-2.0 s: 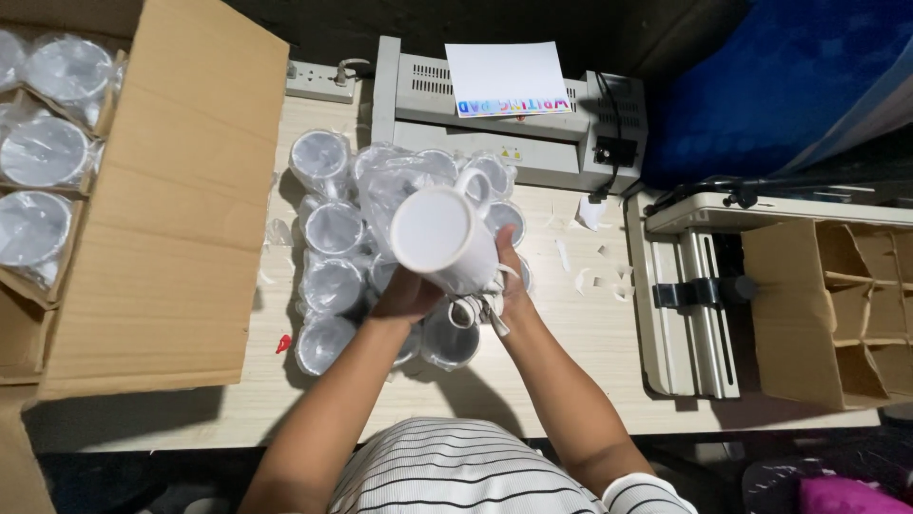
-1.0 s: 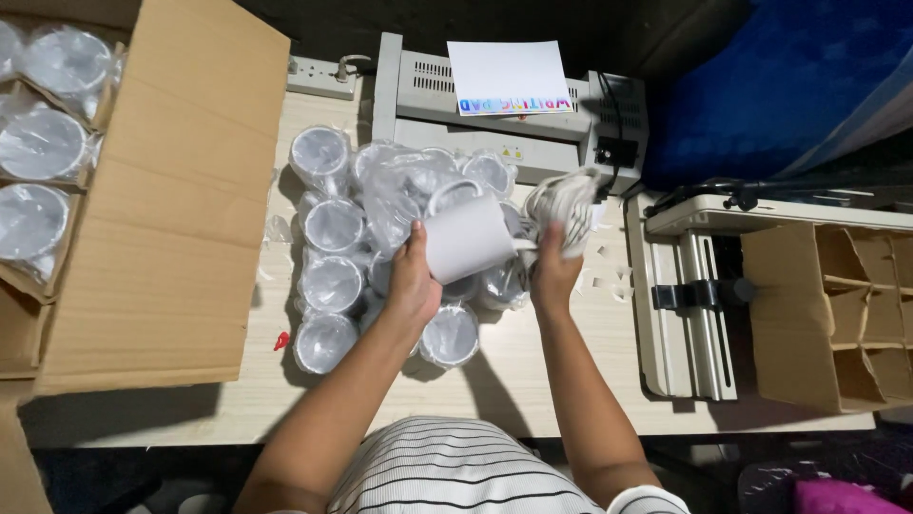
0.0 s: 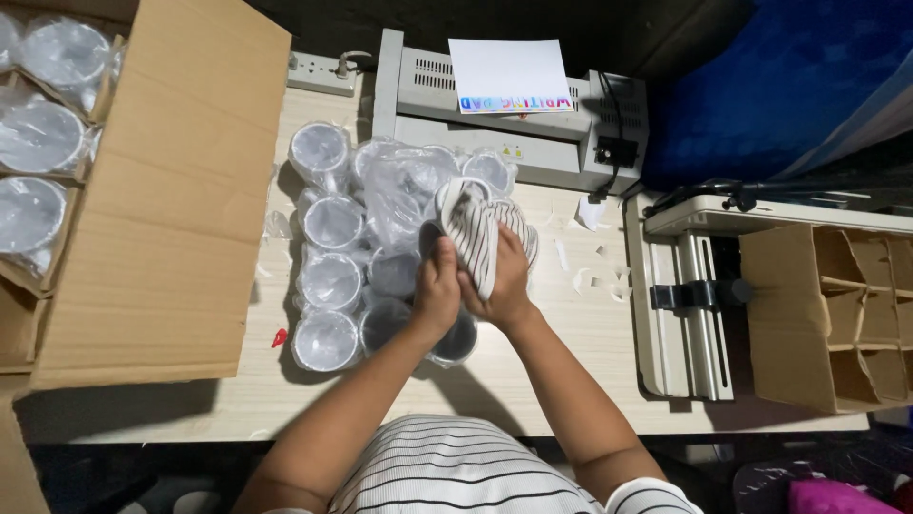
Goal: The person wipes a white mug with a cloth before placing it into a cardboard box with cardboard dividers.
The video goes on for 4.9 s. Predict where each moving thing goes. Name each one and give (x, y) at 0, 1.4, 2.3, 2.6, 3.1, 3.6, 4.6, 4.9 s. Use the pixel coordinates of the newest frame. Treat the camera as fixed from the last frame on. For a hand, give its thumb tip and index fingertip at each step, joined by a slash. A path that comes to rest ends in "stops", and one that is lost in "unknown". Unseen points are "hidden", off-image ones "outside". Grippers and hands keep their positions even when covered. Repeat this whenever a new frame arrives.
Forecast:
white mug: (454, 228) (497, 282) (486, 276) (491, 289) (482, 268) (474, 244) (509, 272) (575, 259)
striped cloth: (485, 236) (517, 239) (505, 214) (525, 245) (517, 235) (479, 301) (546, 317) (615, 296)
left hand: (446, 243)/(464, 250) (457, 237)/(479, 245) (469, 249)/(469, 265) (481, 264)/(483, 275) (438, 227)/(463, 235) (413, 223)/(447, 221) (497, 263)/(490, 221) (557, 269)/(545, 229)
right hand: (459, 267)/(465, 234) (537, 249)/(505, 221) (505, 240)/(505, 213) (535, 218)/(504, 217) (530, 227)/(494, 214) (506, 229)/(473, 222) (528, 313)/(512, 282) (575, 292)/(579, 282)

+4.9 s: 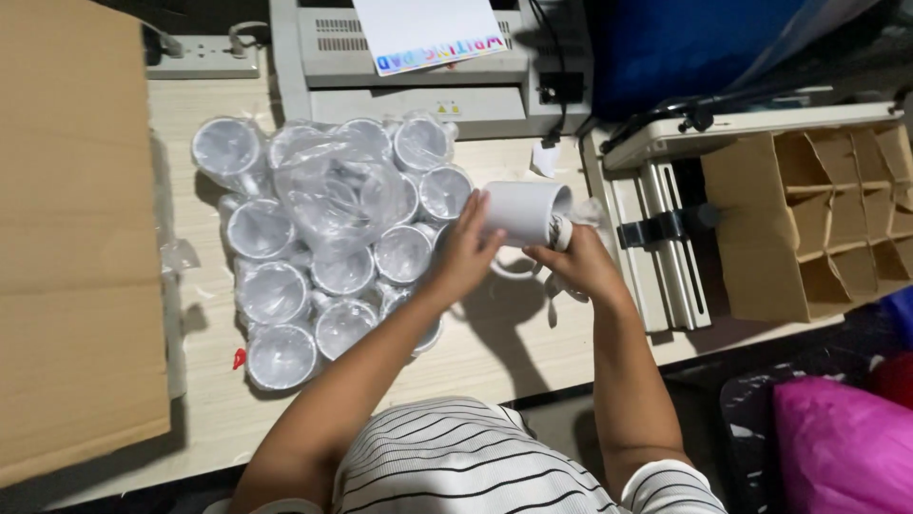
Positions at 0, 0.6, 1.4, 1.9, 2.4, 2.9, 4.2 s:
white mug: (524, 216) (522, 233) (517, 229) (513, 231) (513, 231) (523, 240) (436, 271)
striped cloth: (568, 250) (558, 254) (520, 245) (504, 300) (503, 330) stops
clear plastic bag: (337, 186) (337, 186) (337, 186) (341, 186) (368, 195) (379, 203) (411, 203)
left hand: (503, 232)/(484, 190) (515, 257)/(498, 236) (349, 216)/(354, 196) (312, 217)/(312, 189) (345, 227)/(351, 196) (371, 226)/(373, 191) (378, 264)/(408, 229)
right hand: (525, 254)/(528, 241) (523, 262)/(522, 254) (509, 260)/(510, 250) (492, 316)/(485, 302) (523, 248)/(538, 262) (550, 251)/(544, 254) (479, 247)/(455, 232)

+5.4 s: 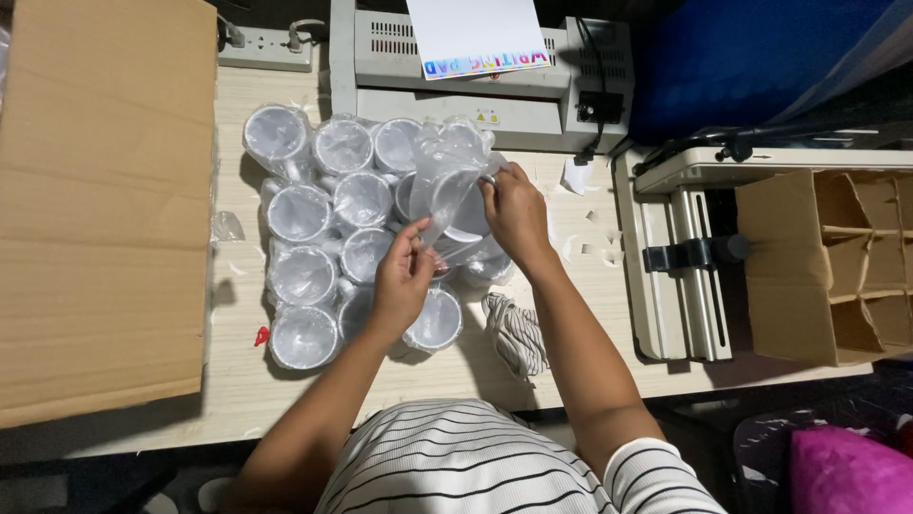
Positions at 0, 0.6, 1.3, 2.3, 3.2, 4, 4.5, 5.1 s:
white mug: (456, 207) (447, 209) (450, 204) (448, 204) (449, 197) (116, 79) outside (3, 237)
clear plastic bag: (452, 193) (443, 201) (456, 193) (459, 206) (448, 194) (77, 64) outside outside
left hand: (433, 253)/(429, 220) (424, 220)/(418, 190) (463, 245)/(454, 236) (466, 247)/(451, 239) (466, 240)/(453, 226) (185, 163)/(109, 79) outside outside
right hand: (484, 183)/(490, 188) (462, 185)/(478, 200) (487, 163)/(487, 166) (515, 216)/(511, 209) (456, 184)/(469, 178) (178, 45)/(172, 34) outside outside

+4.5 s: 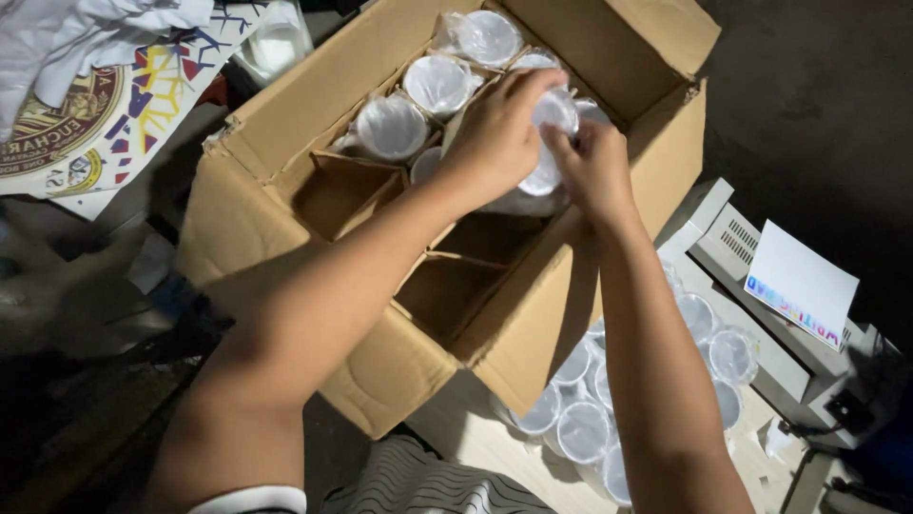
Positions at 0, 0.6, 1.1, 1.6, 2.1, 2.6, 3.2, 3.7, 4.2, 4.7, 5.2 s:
white mug: (531, 150) (516, 211) (527, 220) (533, 224) (537, 217) (531, 197) (551, 168) (519, 225) (531, 216) (514, 231) (508, 230)
clear plastic bag: (531, 150) (516, 211) (527, 217) (534, 221) (536, 219) (535, 194) (551, 171) (515, 230) (526, 222) (510, 234) (506, 232)
left hand: (536, 123)/(567, 73) (522, 156)/(536, 126) (512, 188)/(514, 186) (515, 192)/(515, 193) (511, 187)/(511, 188) (518, 148)/(528, 132) (535, 164)/(524, 123) (524, 173)/(543, 174) (521, 182)/(522, 175) (507, 189)/(510, 189) (505, 177)/(505, 182)
right hand: (547, 131)/(549, 140) (538, 167)/(539, 158) (542, 180)/(537, 167) (546, 184)/(537, 175) (555, 177)/(560, 172) (557, 174)/(573, 164) (585, 162)/(598, 132) (547, 209)/(555, 196) (557, 193)/(565, 184) (542, 210)/(546, 205) (540, 210)/(539, 208)

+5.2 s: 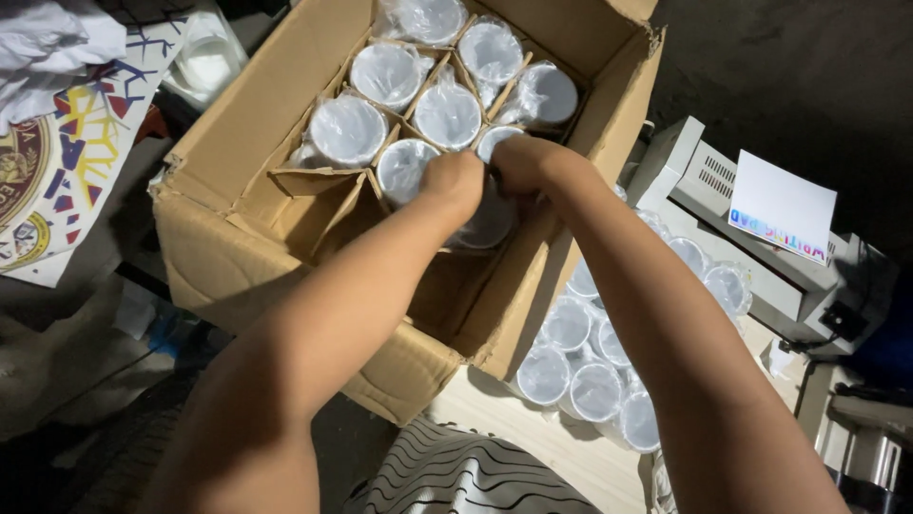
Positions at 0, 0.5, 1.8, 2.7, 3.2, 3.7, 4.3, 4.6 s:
white mug: hidden hidden (782, 447) (815, 483) (833, 466) (822, 446) (828, 485) (814, 446)
clear plastic bag: hidden hidden (785, 450) (822, 483) (849, 471) (852, 470) (868, 503) (856, 462)
left hand: (465, 164)/(467, 168) (467, 235)/(466, 230) (681, 462)/(690, 435) (725, 466)/(722, 412) (734, 427)/(700, 369) (701, 386)/(690, 371) (724, 422)/(708, 392) (716, 396)/(694, 365)
right hand: (508, 190)/(507, 188) (497, 212)/(494, 209) (716, 429)/(746, 418) (726, 446)/(716, 433) (772, 442)/(750, 418) (760, 445)/(772, 414) (764, 388)/(756, 387) (777, 403)/(769, 394)

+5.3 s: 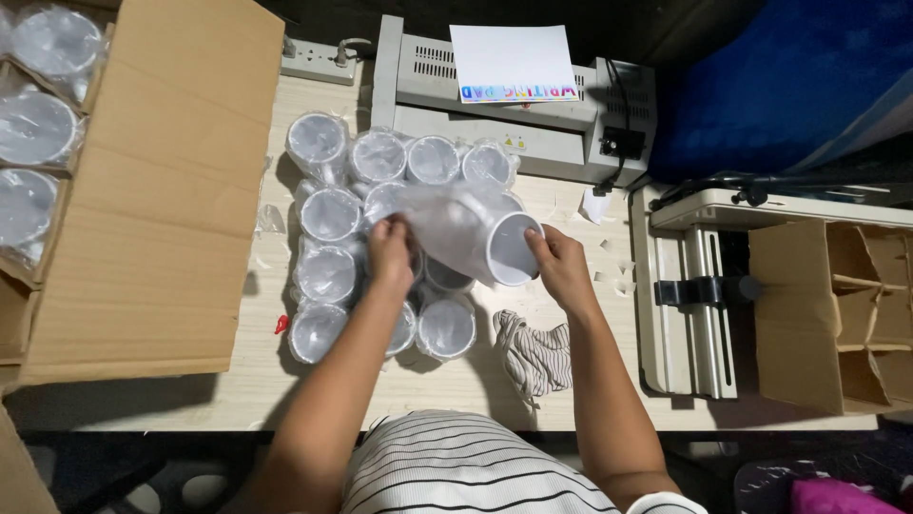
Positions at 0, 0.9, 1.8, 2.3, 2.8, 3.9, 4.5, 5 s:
striped cloth: (534, 357) (534, 357) (546, 356) (537, 337) (550, 313) (653, 194) (506, 240) (498, 237)
white mug: (499, 243) (522, 244) (493, 242) (493, 205) (534, 219) (492, 196) (482, 190) (480, 188)
clear plastic bag: (449, 226) (435, 203) (463, 208) stops
left hand: (401, 221)/(404, 218) (442, 233)/(432, 226) (451, 221)/(488, 233) (453, 197)/(460, 189) (541, 282)/(500, 194) (447, 193)/(460, 191) (486, 227)/(435, 169) (484, 227)/(438, 171)
right hand: (528, 232)/(521, 235) (558, 236)/(554, 220) (524, 393)/(528, 339) (551, 361)/(537, 340) (562, 339)/(552, 317) (624, 257)/(635, 235) (455, 282)/(463, 221) (452, 279)/(455, 219)

